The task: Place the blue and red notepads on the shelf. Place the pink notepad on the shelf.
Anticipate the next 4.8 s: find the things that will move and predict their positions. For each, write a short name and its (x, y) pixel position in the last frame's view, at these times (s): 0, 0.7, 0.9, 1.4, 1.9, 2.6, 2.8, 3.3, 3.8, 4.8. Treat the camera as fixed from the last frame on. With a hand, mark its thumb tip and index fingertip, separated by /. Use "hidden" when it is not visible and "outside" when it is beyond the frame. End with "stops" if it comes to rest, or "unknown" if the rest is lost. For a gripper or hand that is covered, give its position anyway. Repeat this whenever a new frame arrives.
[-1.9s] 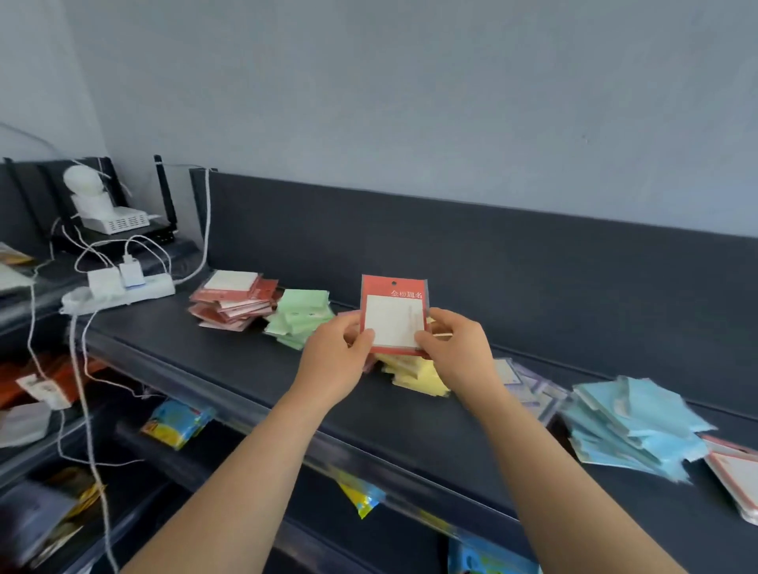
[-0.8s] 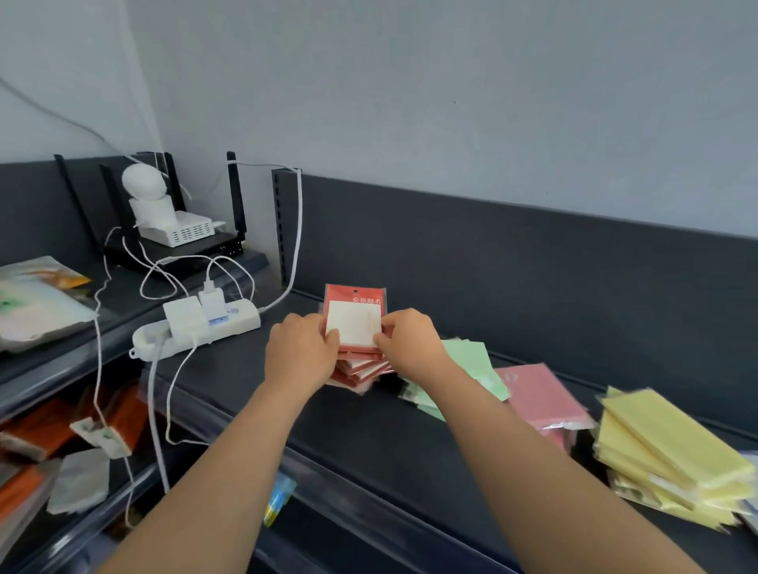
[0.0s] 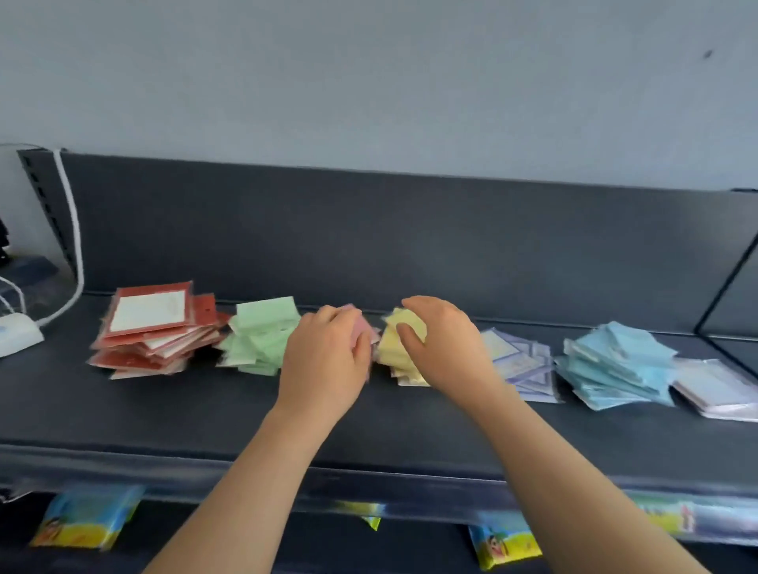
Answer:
pink notepad: hidden outside outside outside outside outside outside outside outside (689, 355)
pink notepad: hidden outside outside outside outside outside outside outside outside (715, 306)
left hand: (362, 331)/(359, 317) outside/(739, 369) outside outside outside outside outside outside outside (668, 356)/(652, 328)
right hand: (405, 321)/(405, 305) outside outside outside outside outside outside outside outside outside

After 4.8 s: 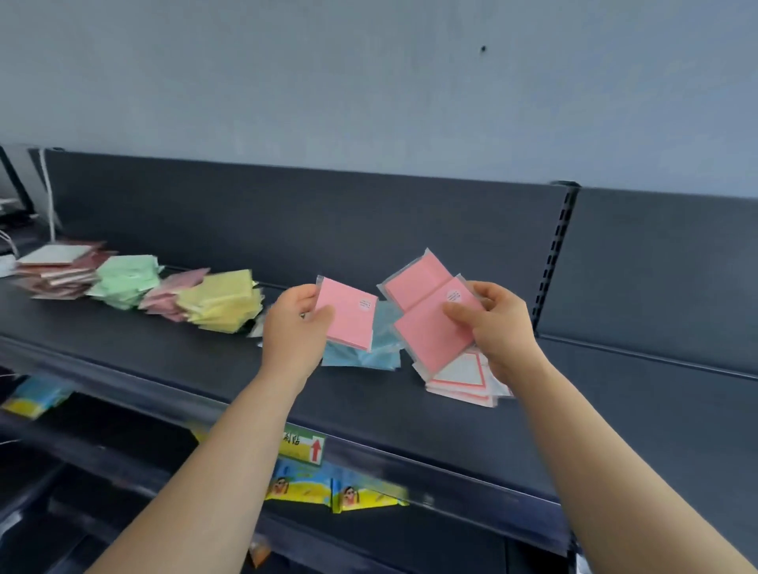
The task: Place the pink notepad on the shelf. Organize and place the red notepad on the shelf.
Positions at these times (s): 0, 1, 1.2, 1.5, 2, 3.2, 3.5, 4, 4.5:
red notepad with white center: (57, 254) (57, 254) (57, 254) (57, 254) (57, 254) (57, 254) (57, 254) (60, 253) (75, 246)
pink notepad: (346, 314) (161, 267) (170, 272) (167, 276) hidden hidden hidden hidden hidden
pink notepad: (441, 325) (242, 266) (227, 262) (210, 262) (215, 249) (170, 273) stops
pink notepad: (415, 281) (231, 239) (220, 236) (202, 240) (161, 270) hidden hidden hidden hidden
pile of green notepads: (126, 279) (126, 279) (126, 279) (126, 279) (126, 279) (126, 279) (126, 279) (115, 279) (148, 274)
left hand: (322, 311)/(324, 288) (151, 280)/(164, 264) (164, 280)/(167, 272) (152, 259)/(161, 258) (135, 264)/(136, 262) (107, 258)/(116, 248) (62, 270)/(56, 247) (69, 309)/(63, 257) (78, 292)/(74, 252)
right hand: (446, 306)/(456, 290) (252, 250)/(262, 238) (238, 246)/(249, 237) (222, 247)/(231, 238) (247, 241)/(251, 226) (163, 248)/(177, 237) (102, 261)/(117, 243) (96, 299)/(102, 260) (135, 301)/(145, 269)

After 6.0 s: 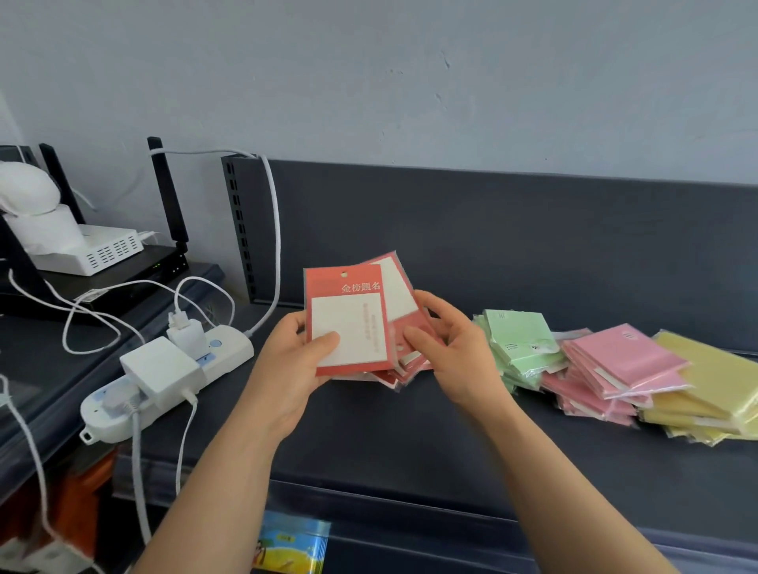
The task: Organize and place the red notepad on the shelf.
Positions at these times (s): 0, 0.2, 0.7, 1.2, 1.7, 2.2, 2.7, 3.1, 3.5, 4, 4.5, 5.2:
red notepad with white center: (347, 321) (336, 329) (359, 350) hidden hidden hidden hidden hidden hidden hidden hidden hidden
red notepad with white center: (400, 304) (412, 319) (450, 374) (341, 369) (315, 370) (310, 361) hidden hidden hidden hidden hidden hidden
red notepad with white center: hidden hidden hidden (402, 325) (395, 334) (367, 369) (329, 362) (318, 352) (340, 351) (326, 353) hidden hidden
red notepad with white center: hidden hidden hidden hidden hidden hidden (407, 339) (402, 346) (406, 340) (375, 357) (333, 357) (319, 361)
red notepad with white center: hidden hidden hidden hidden hidden hidden hidden hidden hidden (424, 328) (415, 338) (367, 356)
left hand: (333, 335)/(330, 314) (321, 340)/(316, 319) (334, 339)/(341, 329) (325, 366)/(327, 354) (301, 366)/(301, 359) (337, 356)/(328, 357) (309, 366)/(306, 354) (304, 359)/(300, 346) (327, 357)/(320, 341) (360, 368)/(334, 349) (317, 369)/(299, 352) (354, 368)/(326, 353)
right hand: (410, 329)/(409, 297) (441, 330)/(439, 309) (473, 328)/(463, 331) (428, 344)/(422, 320) (386, 361)/(405, 319) (413, 375)/(369, 375) (412, 379)/(413, 338) (399, 380)/(418, 334) (398, 362)/(425, 332) (404, 367)/(406, 339) (419, 357)/(426, 370) (415, 376)/(408, 341)

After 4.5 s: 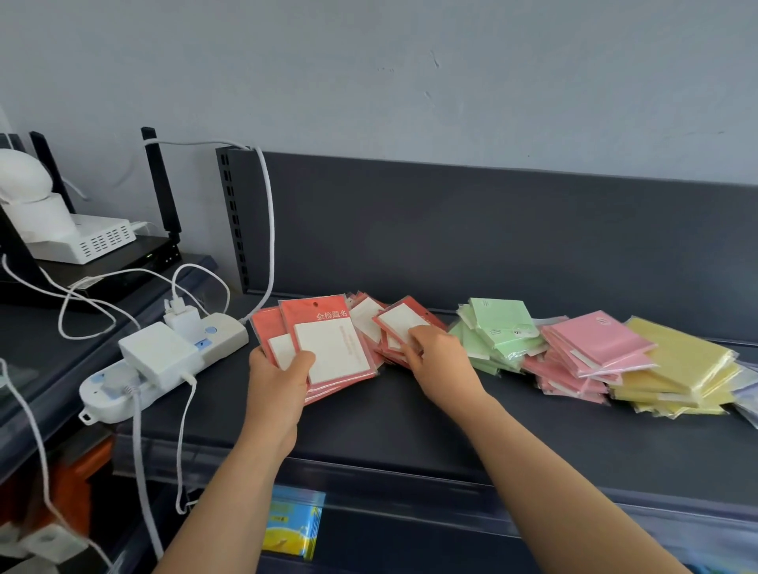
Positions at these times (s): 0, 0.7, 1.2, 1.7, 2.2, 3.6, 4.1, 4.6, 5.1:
red notepad with white center: (405, 323) (360, 340) (317, 347) (334, 360) (319, 337) hidden hidden hidden hidden
red notepad with white center: hidden (410, 337) (391, 339) (369, 341) (371, 342) (331, 372) hidden hidden hidden
red notepad with white center: hidden hidden hidden hidden hidden (368, 343) (321, 351) (318, 340) (348, 357)
red notepad with white center: hidden hidden hidden hidden hidden hidden (391, 333) (413, 320) (380, 335)
left hand: (311, 353)/(294, 337) (347, 351)/(320, 338) (297, 354)/(277, 337) (326, 336)/(315, 337) (343, 358)/(308, 324) (331, 342)/(318, 343) (315, 351)/(282, 338) (313, 346)/(276, 329) (340, 354)/(320, 332)
right hand: (409, 342)/(415, 354) (405, 359)/(398, 327) (375, 362)/(397, 339) (398, 369)/(377, 347) (384, 360)/(388, 316) (390, 379)/(375, 362) (389, 371)/(404, 334) (430, 327)/(430, 325) (377, 360)/(384, 317)

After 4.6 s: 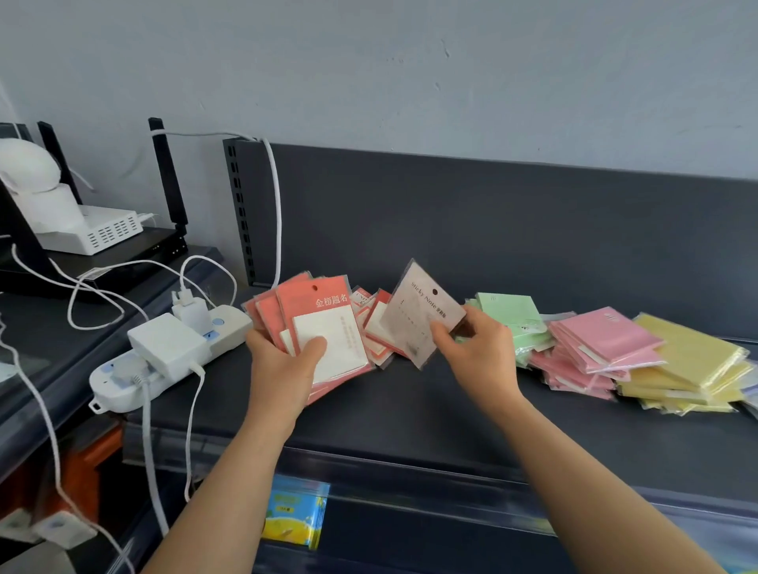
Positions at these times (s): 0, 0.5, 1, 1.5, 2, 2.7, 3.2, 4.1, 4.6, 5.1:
red notepad with white center: (326, 333) (355, 350) hidden hidden hidden hidden hidden hidden hidden hidden
red notepad with white center: (420, 314) (387, 329) (339, 334) (323, 339) (334, 343) (310, 339) hidden hidden hidden hidden
red notepad with white center: hidden (420, 309) (411, 315) (398, 336) (403, 319) (350, 336) (299, 276) (338, 265) (397, 289) (388, 292)
bunch of red-bordered University notepads: (367, 323) (367, 323) (367, 323) (367, 323) (367, 323) (367, 323) (364, 332) (397, 394) stops
left hand: (320, 339)/(284, 321) (348, 347)/(327, 325) (324, 341)/(283, 317) (304, 338)/(262, 319) (313, 343)/(275, 326) (359, 348)/(302, 324) (291, 283)/(221, 270) (325, 274)/(270, 253) (376, 304)/(365, 249) (384, 305)/(368, 264)
right hand: (438, 321)/(438, 319) (384, 354)/(391, 310) (413, 334)/(413, 314) (387, 362)/(405, 327) (414, 332)/(399, 326) (382, 368)/(354, 348) (367, 311)/(370, 295) (381, 311)/(377, 299) (384, 307)/(403, 269) (386, 309)/(398, 276)

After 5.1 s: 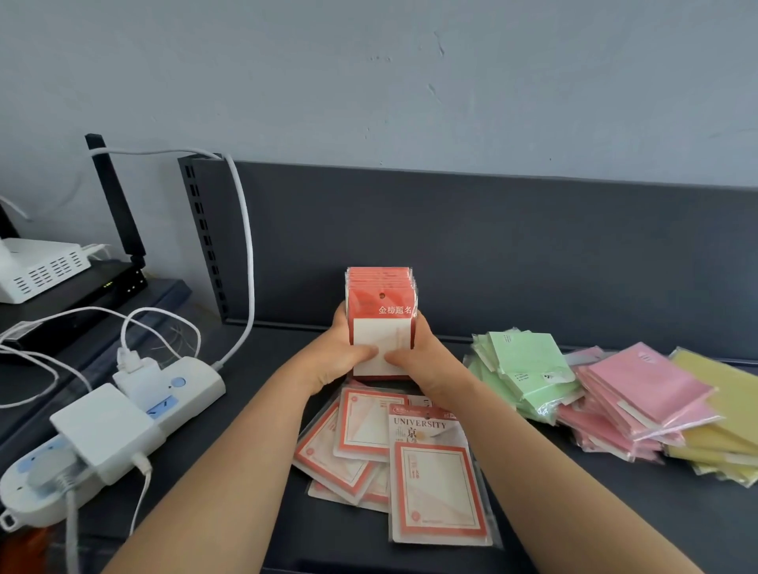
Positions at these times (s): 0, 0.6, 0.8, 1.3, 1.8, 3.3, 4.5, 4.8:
bunch of red-bordered University notepads: (399, 460) (399, 460) (399, 460) (400, 455) (401, 456) (424, 415) outside outside
left hand: (378, 346)/(358, 296) (371, 354)/(359, 313) (365, 345)/(332, 308) (378, 430)/(354, 383) (356, 459)/(309, 439) (397, 448)/(413, 411) outside outside
right hand: (381, 352)/(393, 310) (389, 361)/(392, 333) (393, 354)/(404, 334) (425, 535)/(420, 405) (424, 471)/(453, 408) (474, 445)/(472, 401) outside outside

